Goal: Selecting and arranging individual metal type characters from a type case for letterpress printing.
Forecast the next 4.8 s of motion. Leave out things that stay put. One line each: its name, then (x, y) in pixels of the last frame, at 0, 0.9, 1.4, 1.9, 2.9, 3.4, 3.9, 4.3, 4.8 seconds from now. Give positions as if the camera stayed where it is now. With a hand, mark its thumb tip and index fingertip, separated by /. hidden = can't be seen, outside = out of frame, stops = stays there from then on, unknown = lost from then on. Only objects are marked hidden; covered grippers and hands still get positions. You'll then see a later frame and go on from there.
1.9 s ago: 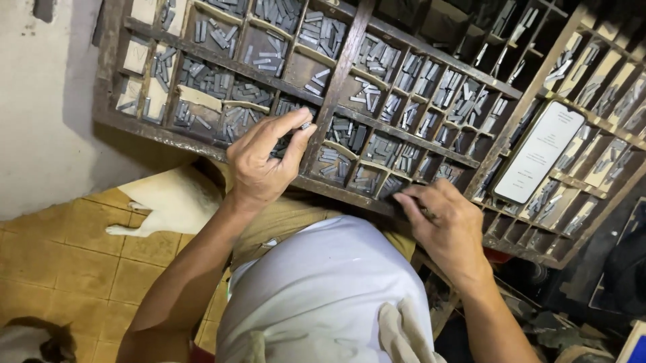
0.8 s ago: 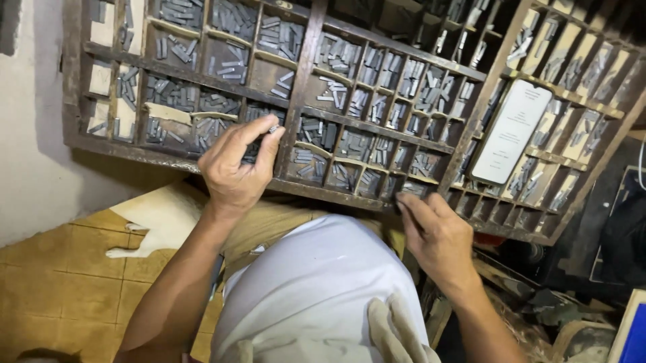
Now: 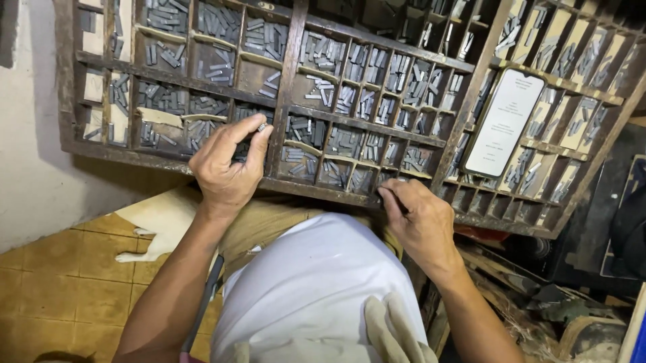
left hand: (268, 125)/(263, 118) (268, 127)/(263, 120) (268, 128)/(265, 122) (266, 128)/(263, 120) (268, 128)/(263, 121) (262, 130)/(259, 124) (261, 130)/(257, 122) (265, 132)/(262, 124) (269, 133)/(269, 130)
right hand: (382, 192)/(381, 185) (387, 210)/(378, 189) (353, 191)/(340, 172) (393, 189)/(391, 182) (377, 193)/(378, 183) (376, 202)/(374, 176) (369, 204)/(354, 176) (369, 190)/(367, 180) (364, 187)/(363, 185)

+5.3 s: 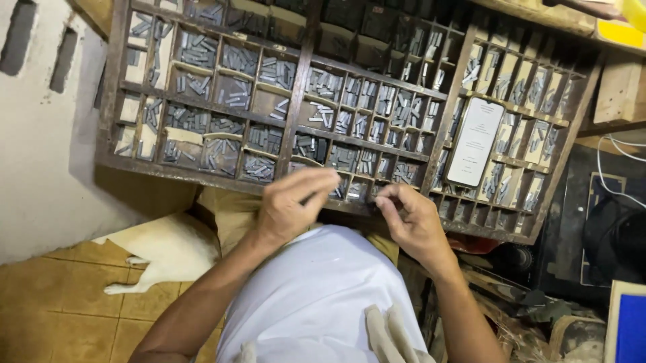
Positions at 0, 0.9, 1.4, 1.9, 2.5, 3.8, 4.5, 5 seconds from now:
small stack of metal type: (332, 186) (359, 206) (362, 206) (329, 169) (335, 174) (130, 203) hidden hidden
left hand: (335, 187)/(340, 184) (358, 208)/(365, 187) (359, 207)/(369, 187) (327, 172)/(328, 162) (336, 179)/(341, 164) (142, 199)/(121, 185) (161, 210)/(158, 194) unknown
right hand: (378, 200)/(375, 199) (372, 208)/(372, 188) (368, 212)/(363, 204) (511, 163)/(505, 130) (464, 161)/(463, 145) (155, 117)/(146, 107) (141, 118)/(148, 124) (246, 159)/(217, 129)

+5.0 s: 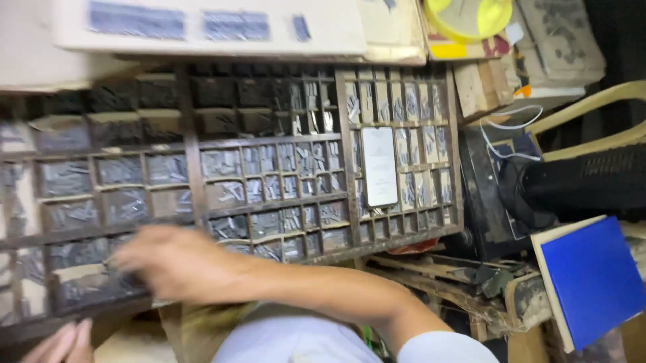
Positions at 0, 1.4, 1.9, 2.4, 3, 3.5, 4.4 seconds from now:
right hand: (159, 277)/(112, 264) (339, 239)/(332, 236) (337, 239)/(333, 237) (337, 240)/(334, 236) (338, 240)/(333, 237) (336, 241)/(332, 238) (409, 166)/(400, 161)

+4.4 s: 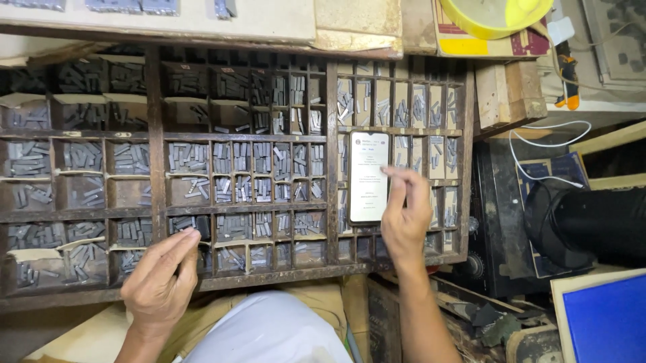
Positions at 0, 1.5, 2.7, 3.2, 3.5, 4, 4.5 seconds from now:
small stack of metal type: (194, 234) (192, 237) (196, 236) (248, 260) (251, 277) (256, 293) (213, 278)
single metal type piece: hidden hidden (305, 248) (304, 250) (291, 262) (275, 282) hidden
left hand: (193, 238)/(195, 233) (189, 239)/(193, 235) (200, 240)/(194, 235) (253, 259)/(250, 249) (258, 276)/(250, 259) (260, 290)/(255, 263) (214, 285)/(208, 269)
right hand: (391, 183)/(383, 175) (309, 264)/(303, 260) (316, 257)/(311, 249) (315, 254)/(314, 246) (304, 265)/(301, 261) (287, 273)/(278, 267) (247, 251)/(247, 233)

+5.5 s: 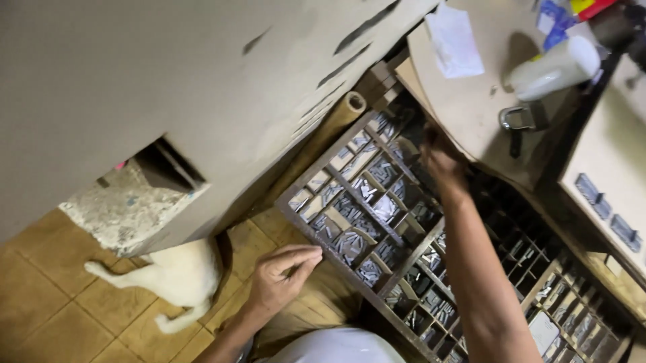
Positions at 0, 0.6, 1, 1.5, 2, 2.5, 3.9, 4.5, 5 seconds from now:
small stack of metal type: (318, 255) (313, 242) (311, 237) (308, 235) (313, 228) (310, 225) (371, 249) (403, 270) (382, 262)
single metal type piece: hidden hidden hidden hidden hidden hidden (399, 239) (404, 264) (387, 260)
left hand: (319, 262)/(320, 251) (318, 247)/(315, 227) (317, 242)/(316, 226) (313, 237)/(311, 221) (315, 231)/(315, 216) (314, 230)/(314, 215) (366, 252)/(379, 252) (403, 270)/(414, 259) (367, 272)/(382, 263)
right hand: (430, 142)/(433, 130) (422, 126)/(435, 107) (434, 126)/(439, 124) (432, 124)/(439, 132) (427, 126)/(433, 140) (433, 122)/(440, 130) (405, 243)/(415, 224) (416, 266)/(418, 256) (384, 274)/(387, 257)

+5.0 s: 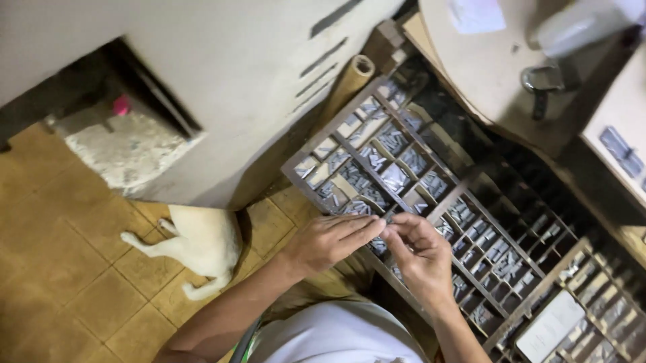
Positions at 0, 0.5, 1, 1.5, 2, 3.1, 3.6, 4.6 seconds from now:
small stack of metal type: (382, 223) (309, 206) (309, 210) (337, 213) (380, 234) (324, 201) (329, 198) (443, 278)
single metal type piece: hidden hidden hidden (395, 217) (387, 233) hidden hidden hidden
left hand: (368, 234)/(381, 223) (315, 209)/(314, 191) (315, 210)/(314, 190) (332, 217)/(344, 217) (374, 237)/(383, 217) (327, 211)/(326, 192) (333, 201)/(336, 188) (433, 280)/(450, 285)
right hand: (383, 234)/(388, 218) (324, 152)/(326, 151) (330, 153)/(330, 154) (403, 215)/(402, 209) (395, 229)/(390, 234) (371, 108)/(367, 102) (375, 105)/(379, 102) (461, 307)/(464, 299)

